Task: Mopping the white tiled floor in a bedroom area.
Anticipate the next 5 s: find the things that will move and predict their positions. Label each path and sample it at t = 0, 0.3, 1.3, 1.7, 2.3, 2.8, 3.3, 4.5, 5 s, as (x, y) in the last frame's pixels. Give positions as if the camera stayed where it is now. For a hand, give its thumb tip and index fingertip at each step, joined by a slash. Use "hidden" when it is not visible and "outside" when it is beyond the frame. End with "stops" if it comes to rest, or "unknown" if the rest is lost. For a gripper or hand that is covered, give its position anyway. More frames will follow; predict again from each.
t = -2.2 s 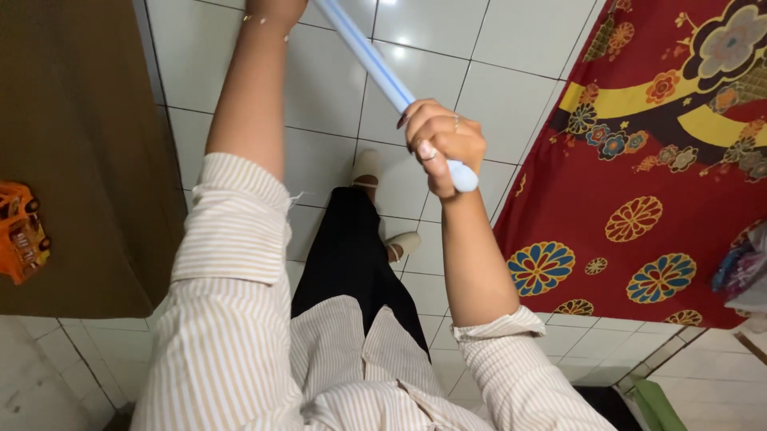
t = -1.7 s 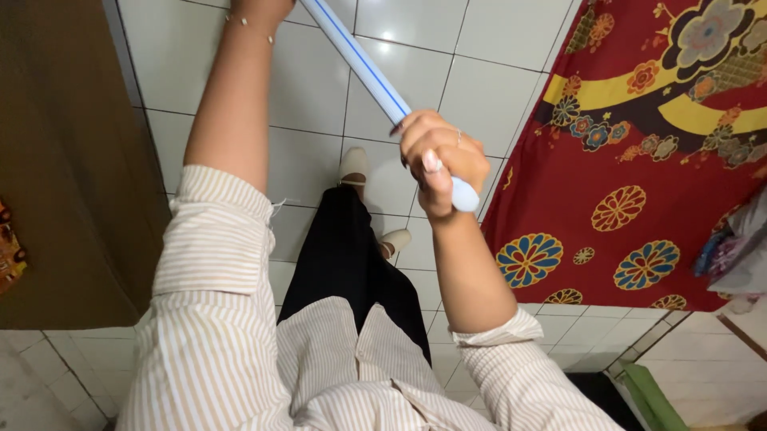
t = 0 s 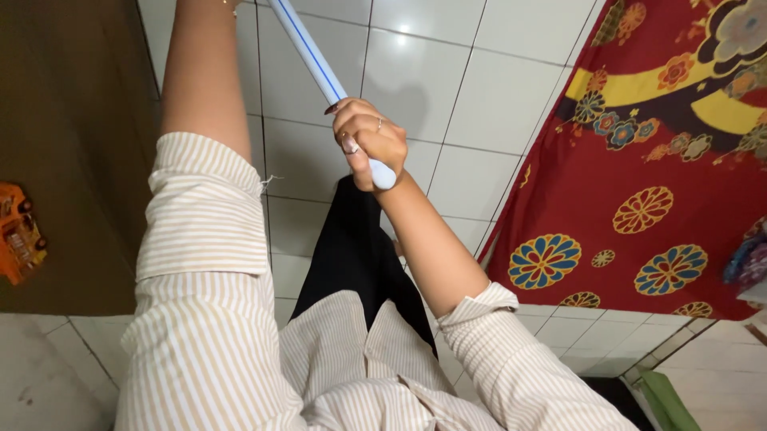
mop with light blue handle: (319, 67) (378, 130) (562, 349) (478, 304) (331, 216) (484, 298) (554, 396) (544, 323) (419, 239)
right hand: (350, 143)/(358, 154) (416, 214)/(418, 223) outside outside (374, 325)/(380, 325) (516, 424)/(506, 419) outside outside (452, 368)/(454, 357)

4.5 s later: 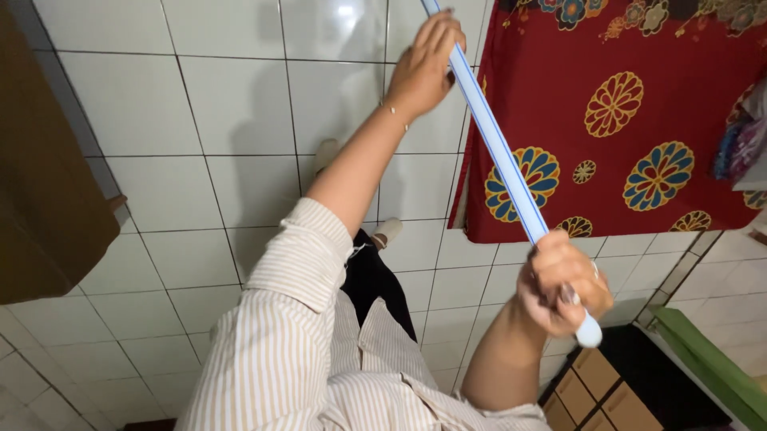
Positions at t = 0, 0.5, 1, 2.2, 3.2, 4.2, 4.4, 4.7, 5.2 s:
mop with light blue handle: (501, 153) (340, 93) (349, 105) (494, 208) (439, 134) (511, 211) (386, 175) (238, 140) (431, 202)
left hand: (443, 67)/(458, 46) (274, 25)/(267, 9) (281, 55)/(253, 15) (444, 98)/(446, 84) (362, 47)/(379, 13) (463, 94)/(457, 97) (336, 72)/(326, 79) (190, 80)/(181, 82) (367, 99)/(368, 98)
right hand: (558, 287)/(560, 293) (374, 183)/(384, 186) (418, 174)/(424, 190) (525, 328)/(523, 325) (533, 219)/(546, 214) (615, 417)/(585, 377) (461, 340)/(461, 320) (300, 225)/(318, 226) (499, 319)/(497, 323)

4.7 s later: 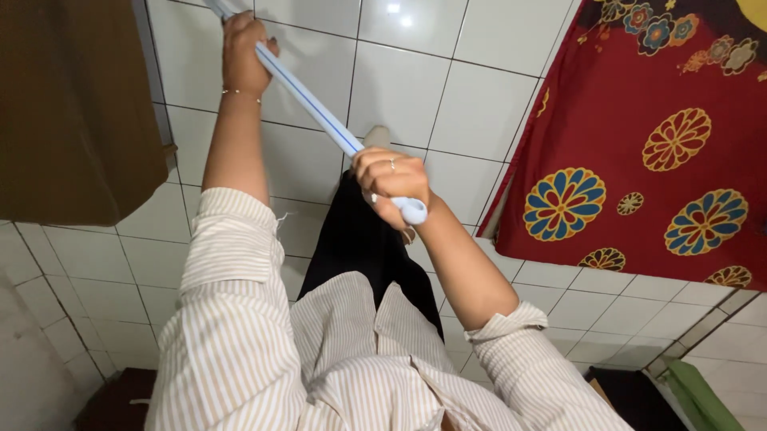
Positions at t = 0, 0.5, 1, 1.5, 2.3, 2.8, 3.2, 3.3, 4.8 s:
mop with light blue handle: (312, 105) (483, 200) (587, 335) (549, 280) (365, 189) (401, 212) (393, 215) (395, 216) (424, 237)
left hand: (267, 43)/(260, 42) (431, 91)/(432, 90) (565, 236)/(568, 240) (507, 156)/(498, 157) (316, 119)/(309, 123) (357, 121)/(356, 121) (362, 139)/(360, 141) (364, 144)/(362, 147) unknown
right hand: (373, 193)/(387, 198) (546, 324)/(540, 329) outside (586, 413)/(586, 409) (431, 294)/(438, 290) (452, 326)/(455, 325) (458, 344)/(457, 346) (461, 350)/(464, 354) (450, 320)/(449, 325)

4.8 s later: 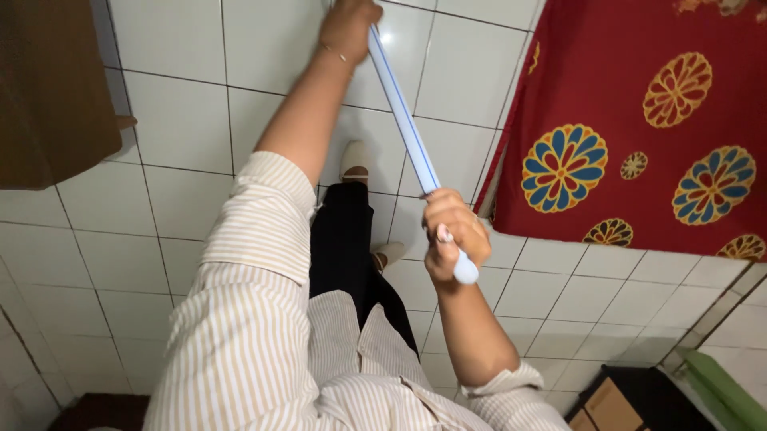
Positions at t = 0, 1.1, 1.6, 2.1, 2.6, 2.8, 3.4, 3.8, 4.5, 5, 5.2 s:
mop with light blue handle: (404, 120) (497, 290) (288, 165) (365, 181) (520, 282) (509, 265) (495, 249) (492, 247) (487, 244) stops
right hand: (443, 229)/(442, 241) outside (331, 275)/(344, 274) (446, 284)/(451, 288) (605, 426)/(602, 426) (585, 396)/(581, 397) (580, 381)/(573, 384) (576, 374)/(568, 379) (566, 363)/(556, 369) (567, 367)/(557, 372) (558, 362)/(550, 368)

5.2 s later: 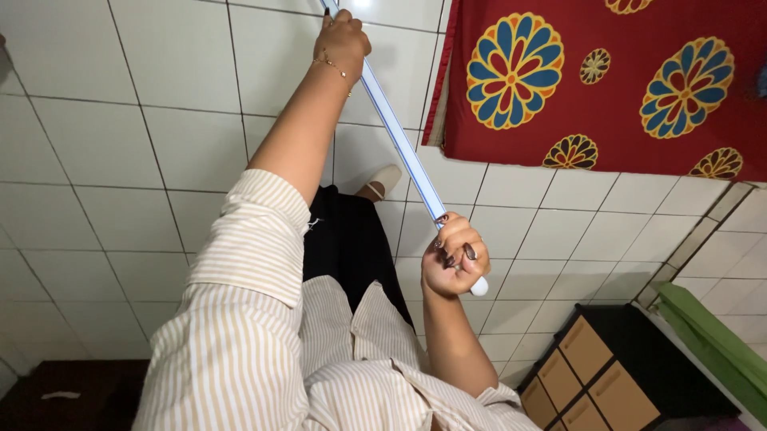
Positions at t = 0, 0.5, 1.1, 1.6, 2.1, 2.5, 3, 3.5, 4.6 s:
mop with light blue handle: (399, 140) (394, 143) (388, 141) (378, 144) (378, 147) (380, 148) (380, 147) (391, 157) (414, 198)
left hand: (348, 60)/(360, 59) (346, 64)/(359, 61) (343, 64)/(355, 65) (335, 71)/(350, 73) (335, 70)/(350, 72) (342, 79)/(355, 82) (344, 78)/(356, 82) (354, 93)/(365, 96) (398, 122)/(378, 123)
right hand: (466, 253)/(459, 263) (457, 257)/(449, 265) (447, 261)/(442, 269) (438, 267)/(434, 275) (433, 267)/(428, 274) (438, 277)/(433, 285) (441, 277)/(434, 285) (470, 294)/(461, 300) (479, 367)/(479, 334)

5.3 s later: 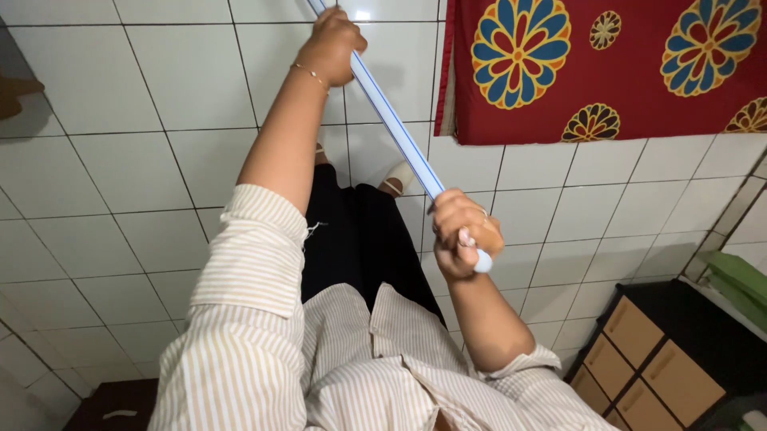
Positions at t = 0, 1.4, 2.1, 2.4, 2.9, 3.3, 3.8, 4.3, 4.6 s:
mop with light blue handle: (394, 126) (392, 127) (395, 130) (392, 123) (447, 120) (559, 181) (418, 102) (101, 11) (150, 15)
left hand: (349, 62)/(355, 59) (353, 81)/(365, 80) (359, 83)/(369, 82) (356, 76)/(363, 75) (408, 42)/(406, 43) (523, 108)/(532, 112) (390, 18)/(386, 24) outside outside
right hand: (461, 230)/(460, 243) (466, 246)/(468, 259) (467, 249)/(468, 261) (463, 239)/(467, 253) (509, 231)/(513, 244) (619, 334)/(611, 338) (458, 249)/(478, 245) (110, 74)/(125, 77) (176, 88)/(207, 92)

